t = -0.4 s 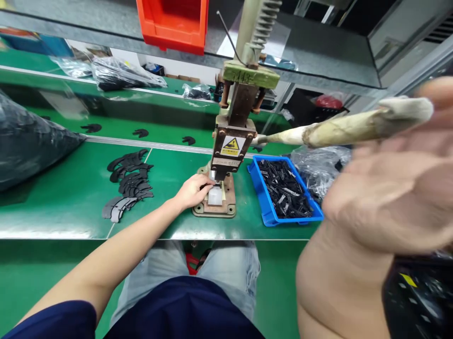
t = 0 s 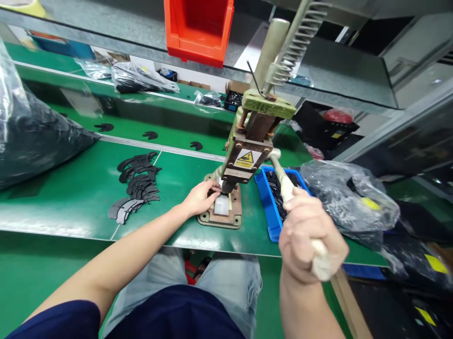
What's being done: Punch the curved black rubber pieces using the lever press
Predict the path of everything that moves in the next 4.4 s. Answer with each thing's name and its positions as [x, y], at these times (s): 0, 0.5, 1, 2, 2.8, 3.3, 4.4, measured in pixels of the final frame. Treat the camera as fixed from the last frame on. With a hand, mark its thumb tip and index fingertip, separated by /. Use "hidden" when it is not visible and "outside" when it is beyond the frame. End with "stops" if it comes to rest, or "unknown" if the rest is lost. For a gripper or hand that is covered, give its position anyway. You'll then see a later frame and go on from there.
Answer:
tape-wrapped press lever: [289, 193] [279, 192] [280, 191] [279, 196] [280, 192] stops
curved black rubber piece: hidden hidden [131, 167] [219, 187] [220, 192] stops
curved gray-faced rubber piece: hidden hidden hidden hidden [147, 154] [126, 160] [115, 164]
left hand: [218, 193]/[220, 187] [166, 178]/[167, 173] [134, 175]/[127, 169] [225, 191]/[218, 190] [148, 161]/[146, 161] [125, 166]/[127, 159] [125, 171]/[114, 167]
right hand: [294, 221]/[293, 237] [276, 230]/[273, 239] [276, 234]/[274, 240] [275, 234]/[275, 242] [279, 231]/[274, 241] stops

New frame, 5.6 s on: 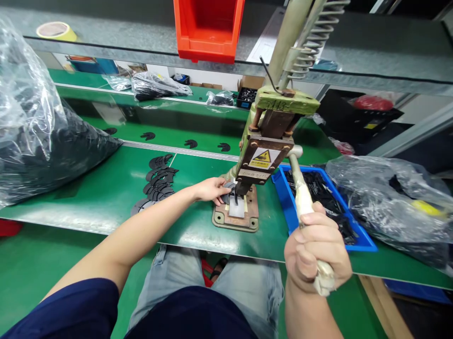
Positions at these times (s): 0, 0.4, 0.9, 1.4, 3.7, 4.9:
tape-wrapped press lever: [304, 200] [303, 198] [384, 152] [405, 157] stops
thin black plastic clip: hidden hidden [234, 197] [243, 234] hidden hidden
curved black rubber piece: [236, 197] [236, 197] [232, 196] [239, 229] hidden hidden
curved gray-faced rubber piece: [229, 190] [228, 191] [224, 195] [228, 222] hidden hidden
left hand: [236, 193]/[229, 191] [236, 193]/[229, 192] [233, 193]/[224, 195] [241, 222]/[229, 225] [223, 225]/[218, 231] [217, 219]/[212, 225]
right hand: [301, 247]/[301, 254] [303, 246]/[301, 256] [335, 187]/[390, 156] [233, 224]/[235, 224] [314, 177]/[318, 171] [330, 208]/[323, 201]

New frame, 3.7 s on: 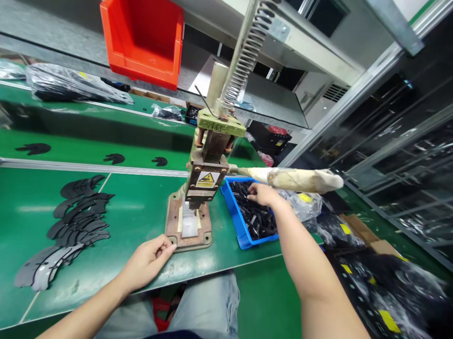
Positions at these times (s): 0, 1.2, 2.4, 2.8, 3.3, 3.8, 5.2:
tape-wrapped press lever: [287, 179] [287, 179] [287, 179] [279, 179] [237, 208] stops
thin black plastic clip: hidden [253, 213] [187, 246] [184, 214] stops
curved black rubber piece: hidden hidden hidden hidden hidden [52, 249] [122, 228]
left hand: [174, 246]/[169, 255] [166, 242]/[161, 251] [187, 252]/[185, 237] [184, 213]/[184, 213] [185, 214]/[188, 214] [67, 247]/[63, 238] [125, 226]/[121, 225]
right hand: [247, 184]/[250, 179] [258, 208]/[254, 203] [210, 249]/[205, 237] [297, 185]/[277, 151] [232, 238]/[235, 241] [234, 245]/[238, 249] [233, 243]/[237, 250]

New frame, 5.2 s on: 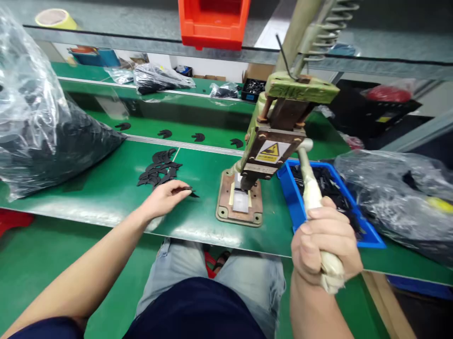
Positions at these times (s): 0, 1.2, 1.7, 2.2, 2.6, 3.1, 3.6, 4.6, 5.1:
curved black rubber piece: [189, 192] [236, 188] stops
curved gray-faced rubber piece: hidden hidden hidden [149, 199] [155, 192] [221, 191] [230, 188] stops
left hand: [191, 191]/[188, 190] [245, 191]/[240, 189] [203, 206]/[202, 207] [154, 200]/[153, 195] [155, 193]/[158, 189] [220, 193]/[217, 195] [234, 185]/[227, 187] [238, 184]/[229, 185] [240, 187]/[231, 187]

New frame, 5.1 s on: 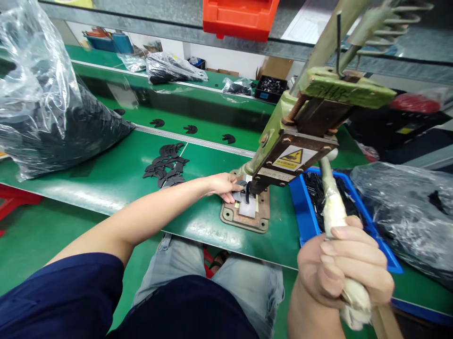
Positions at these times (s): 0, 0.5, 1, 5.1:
tape-wrapped press lever: [334, 208] outside outside outside
thin black plastic clip: hidden [244, 196] [250, 226] hidden
curved black rubber piece: [248, 194] [240, 197] [244, 225] hidden
curved gray-faced rubber piece: [239, 190] [231, 196] [232, 220] hidden
left hand: [248, 190]/[239, 190] [241, 192]/[228, 194] [246, 219]/[229, 219] unknown
right hand: [333, 262]/[329, 267] [392, 206]/outside [240, 221]/[240, 220] [262, 244]/[260, 233]

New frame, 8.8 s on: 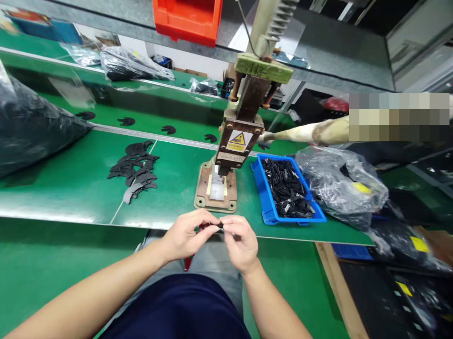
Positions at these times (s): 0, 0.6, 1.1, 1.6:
tape-wrapped press lever: [331, 131] [331, 131] [338, 131] [270, 175]
thin black plastic clip: [219, 225] [211, 224] [214, 180] [215, 180]
left hand: [214, 229]/[219, 226] [207, 229]/[215, 221] [208, 181]/[211, 181] [210, 182]/[217, 182]
right hand: [225, 234]/[225, 228] [221, 230]/[220, 224] outside/[409, 89] [271, 218]/[264, 218]

